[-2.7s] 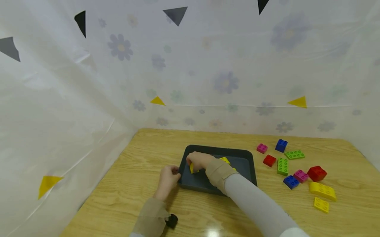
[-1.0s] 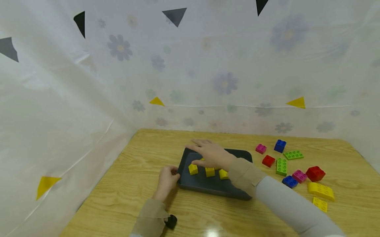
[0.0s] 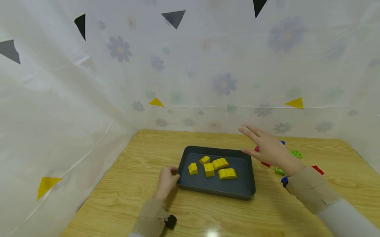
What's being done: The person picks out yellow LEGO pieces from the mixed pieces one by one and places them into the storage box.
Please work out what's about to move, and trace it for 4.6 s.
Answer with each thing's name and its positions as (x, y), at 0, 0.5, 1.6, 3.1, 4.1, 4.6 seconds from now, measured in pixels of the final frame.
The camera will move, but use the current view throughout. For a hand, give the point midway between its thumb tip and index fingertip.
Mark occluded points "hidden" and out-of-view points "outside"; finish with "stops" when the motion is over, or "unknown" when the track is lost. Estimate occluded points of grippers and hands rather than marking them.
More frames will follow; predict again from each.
small flat yellow LEGO brick: hidden (318, 205) (317, 204) (311, 189) (279, 153) (255, 148)
right hand: (244, 141) (286, 144) (311, 198) (312, 191) (276, 157) (252, 150)

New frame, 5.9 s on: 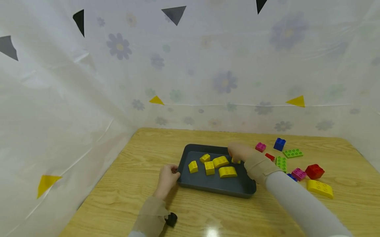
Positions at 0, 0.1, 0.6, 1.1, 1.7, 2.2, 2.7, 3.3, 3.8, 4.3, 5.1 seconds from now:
right hand: (235, 160) (234, 161) (234, 162) (234, 161) (233, 161) (222, 147) (226, 139) (272, 137) (306, 145) (320, 172) (317, 187)

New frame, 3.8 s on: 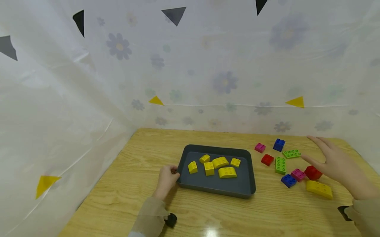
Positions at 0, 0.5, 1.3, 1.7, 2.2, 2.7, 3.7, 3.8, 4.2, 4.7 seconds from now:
long yellow curved LEGO brick: (319, 189) (319, 189) (318, 188) (318, 188) (317, 186) (309, 173) (259, 157) (255, 158) (237, 161) (220, 168)
right hand: (305, 145) (319, 173) (316, 188) (317, 188) (319, 185) (309, 174) (258, 158) (253, 158) (236, 163) (221, 170)

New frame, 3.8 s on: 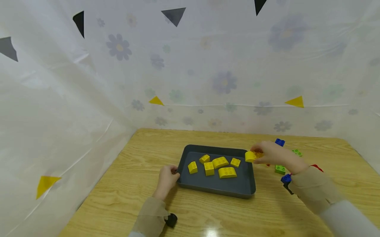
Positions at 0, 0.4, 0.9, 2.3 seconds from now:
long yellow curved LEGO brick: (254, 157) (236, 161) (220, 168) (211, 181)
right hand: (253, 158) (236, 163) (221, 170) (212, 182)

